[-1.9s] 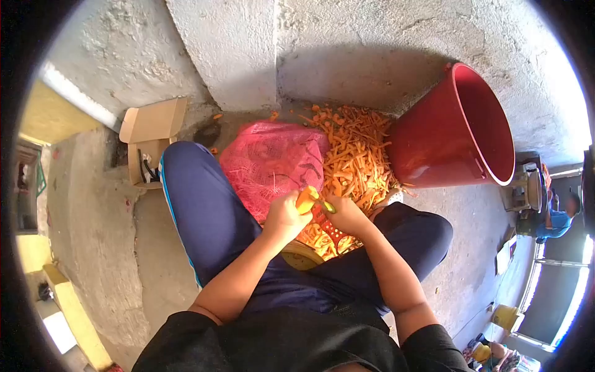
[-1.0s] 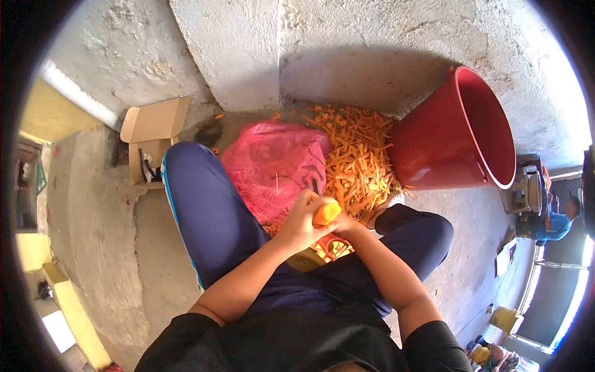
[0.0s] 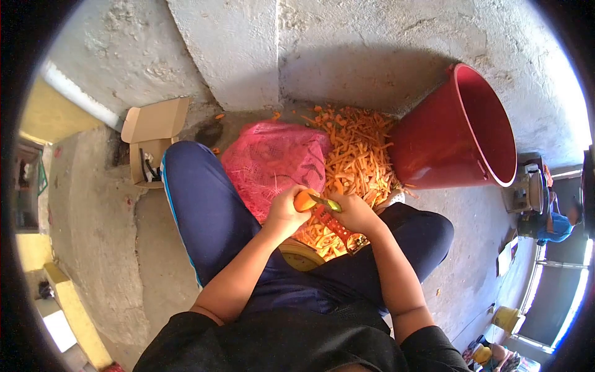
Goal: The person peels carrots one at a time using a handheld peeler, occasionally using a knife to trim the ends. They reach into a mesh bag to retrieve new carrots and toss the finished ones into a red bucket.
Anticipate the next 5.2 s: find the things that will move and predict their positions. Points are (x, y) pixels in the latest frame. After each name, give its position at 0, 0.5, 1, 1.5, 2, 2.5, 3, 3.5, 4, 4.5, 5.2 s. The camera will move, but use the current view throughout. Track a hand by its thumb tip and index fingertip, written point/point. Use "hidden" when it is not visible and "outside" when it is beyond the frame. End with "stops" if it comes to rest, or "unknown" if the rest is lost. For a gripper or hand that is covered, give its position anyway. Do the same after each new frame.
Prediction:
orange carrot: (304, 201) (306, 201) (310, 210) (312, 211) (329, 228) (335, 225) (486, 102) hidden hidden hidden hidden
green-handled knife: (324, 202) (324, 203) (325, 213) (326, 209) (320, 192) (333, 192) (363, 179) (386, 136) (375, 134) (370, 131) (365, 130)
orange plastic peeler: (335, 225) (336, 227) (330, 232) (333, 234) (341, 234) (343, 224) (363, 205) (382, 160) (372, 153) (364, 149) (360, 148)
left hand: (310, 210)/(310, 194) (308, 209)/(310, 194) (312, 213)/(313, 205) (317, 223)/(318, 213) (334, 239)/(334, 225) (325, 229)/(325, 224) (336, 148)/(320, 142) (251, 192)/(255, 183) (262, 210)/(264, 208) (260, 145)/(263, 136) (264, 182)/(260, 182)
right hand: (332, 210)/(330, 203) (330, 212)/(330, 205) (327, 214)/(329, 209) (325, 212)/(329, 207) (324, 200)/(328, 199) (339, 204)/(341, 203) (365, 190)/(366, 191) (384, 144)/(386, 144) (371, 139)/(375, 138) (364, 135)/(369, 135) (361, 134)/(363, 132)

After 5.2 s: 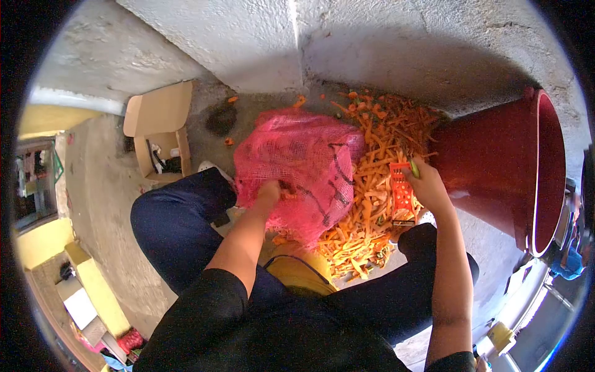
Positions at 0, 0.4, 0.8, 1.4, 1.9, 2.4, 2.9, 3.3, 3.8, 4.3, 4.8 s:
orange carrot: hidden hidden hidden hidden hidden (256, 202) (252, 261) (297, 275) (319, 296) (330, 299) (325, 279)
green-handled knife: (413, 166) (406, 170) (405, 168) (404, 170) (410, 165) (419, 180) (431, 195) (436, 244) (435, 273) (401, 280) (423, 286)
orange plastic peeler: (401, 191) (399, 195) (398, 191) (397, 190) (401, 188) (405, 205) (406, 216) (396, 254) (381, 283) (355, 286) (366, 288)
pink mesh bag of carrots: (297, 173) (296, 168) (295, 167) (296, 165) (293, 169) (294, 175) (279, 225) stops
left hand: (282, 185)/(278, 182) (284, 171)/(280, 173) (285, 158)/(281, 160) (289, 147)/(283, 151) (288, 163)/(282, 166) (262, 193)/(251, 190) (230, 249)/(253, 243) (284, 261)/(305, 257) (318, 282)/(336, 285) (332, 276)/(356, 282) (325, 265)/(349, 265)
right hand: (405, 172)/(409, 166) (402, 175)/(407, 173) (402, 174)/(408, 173) (401, 175)/(406, 173) (405, 172)/(412, 170) (412, 189)/(418, 181) (417, 202)/(416, 198) (418, 242)/(408, 235) (401, 272)/(397, 253) (374, 273)/(376, 262) (378, 279)/(378, 269)

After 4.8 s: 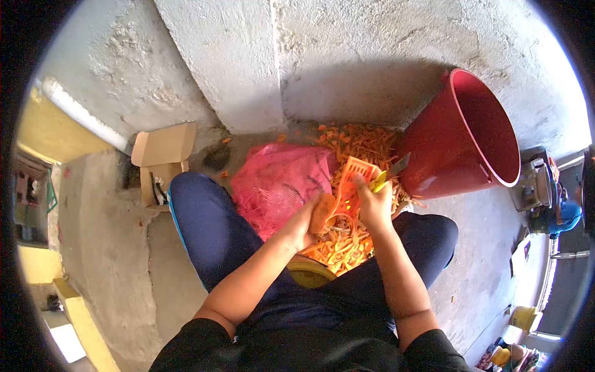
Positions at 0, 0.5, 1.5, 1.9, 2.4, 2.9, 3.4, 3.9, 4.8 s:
orange carrot: (322, 213) (335, 231) (326, 220) (331, 228) (323, 222) (328, 226) (328, 231) (323, 227) (326, 227)
green-handled knife: (388, 174) (411, 159) (389, 180) (389, 173) (374, 190) (418, 165) (377, 181) (368, 192) (369, 190)
orange plastic peeler: (351, 190) (386, 165) (348, 197) (363, 179) (339, 203) (381, 172) (348, 190) (335, 204) (337, 203)
left hand: (319, 195)/(337, 199) (333, 209)/(348, 218) (322, 194)/(343, 203) (328, 202)/(344, 213) (322, 196)/(340, 200) (325, 199)/(335, 208) (325, 202)/(341, 213) (319, 196)/(338, 202) (322, 198)/(341, 200)
right hand: (355, 176)/(353, 172) (394, 149)/(394, 151) (356, 176)/(355, 174) (371, 164)/(374, 162) (343, 185)/(343, 181) (391, 160)/(389, 161) (357, 174)/(361, 170) (338, 189)/(338, 185) (342, 187)/(341, 184)

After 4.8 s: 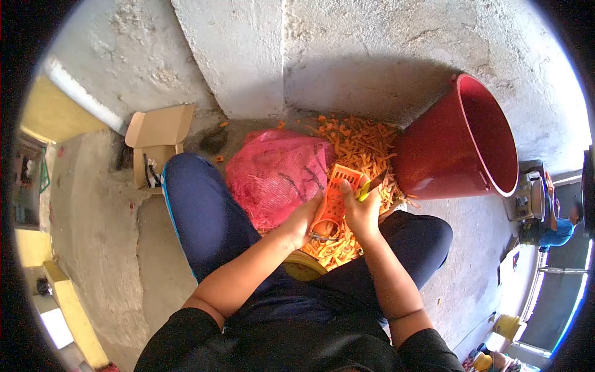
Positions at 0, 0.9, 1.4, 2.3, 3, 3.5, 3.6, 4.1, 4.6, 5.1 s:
orange carrot: (322, 221) (327, 222) (322, 214) (325, 215) (321, 220) (323, 219) (324, 218) (323, 218) (329, 211) (328, 210)
green-handled knife: (370, 187) (395, 170) (395, 197) (367, 180) (372, 183) (368, 180) (369, 178) (369, 170) (376, 175) (371, 170)
orange plastic peeler: (336, 198) (369, 172) (361, 184) (338, 192) (335, 195) (339, 190) (340, 189) (337, 189) (346, 185) (342, 185)
left hand: (320, 191)/(339, 195) (326, 197)/(341, 211) (316, 191)/(335, 199) (320, 192)/(339, 198) (321, 192)/(338, 195) (320, 190)/(341, 196) (319, 189)/(339, 194) (321, 188)/(340, 198) (337, 225)/(338, 190) (335, 225)/(343, 191)
right hand: (342, 181)/(342, 179) (380, 157)/(379, 159) (368, 176)/(371, 172) (346, 172)/(346, 168) (342, 178)/(342, 174) (349, 171)/(354, 172) (351, 168)/(353, 168) (348, 168)/(346, 168) (358, 168)/(358, 170) (355, 163)/(357, 171)

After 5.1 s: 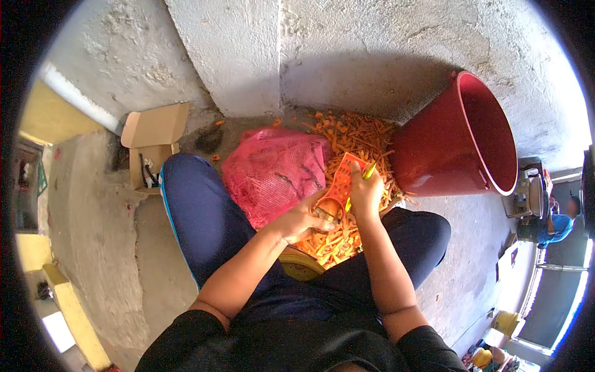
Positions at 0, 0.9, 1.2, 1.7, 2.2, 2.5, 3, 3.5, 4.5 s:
orange carrot: (325, 212) (335, 212) (334, 213) (326, 218) (322, 205) (316, 208) (321, 215) (313, 211) (328, 214)
green-handled knife: (370, 170) (391, 167) (381, 170) (436, 157) (414, 161) (387, 167) (363, 169) (399, 156) (389, 177)
orange plastic peeler: (340, 186) (351, 181) (350, 183) (404, 160) (375, 176) (343, 187) (333, 186) (367, 168) (347, 194)
left hand: (333, 228)/(341, 192) (342, 218)/(345, 209) (344, 218)/(348, 205) (330, 240)/(335, 211) (323, 200)/(330, 195) (317, 189)/(334, 195) (316, 189)/(335, 195) (327, 210)/(325, 199) (338, 239)/(348, 204)
right hand: (354, 163)/(355, 171) (370, 160)/(364, 164) (368, 160)/(365, 166) (423, 147)/(417, 148) (393, 153)/(386, 158) (361, 160)/(353, 165) (349, 158)/(351, 169) (384, 145)/(378, 149) (365, 168)/(359, 173)

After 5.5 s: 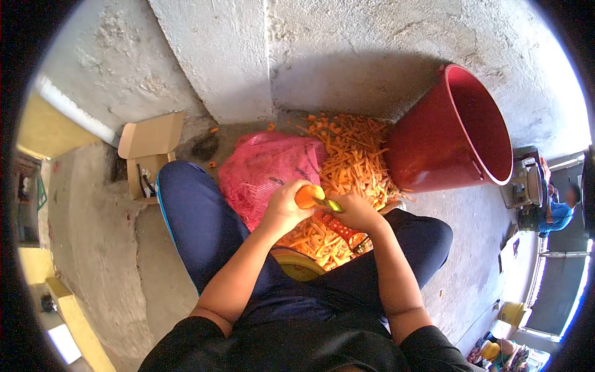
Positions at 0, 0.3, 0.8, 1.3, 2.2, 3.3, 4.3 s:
orange carrot: (309, 196) (313, 202) (313, 203) (314, 206) (309, 193) (313, 203) (300, 220)
green-handled knife: (325, 204) (330, 207) (327, 205) (326, 195) (331, 188) (323, 204) (312, 217)
orange plastic peeler: (342, 229) (340, 231) (336, 229) (331, 228) (323, 221) (331, 232) (328, 240)
left hand: (315, 208)/(312, 187) (313, 213)/(316, 194) (311, 212)/(313, 193) (317, 218)/(315, 198) (316, 206)/(310, 182) (312, 215)/(308, 200) (294, 229)/(297, 214)
right hand: (330, 210)/(332, 207) (330, 211)/(328, 207) (327, 209)/(327, 204) (322, 208)/(325, 207) (320, 196)/(315, 194) (320, 207)/(321, 206) (317, 225)/(322, 220)

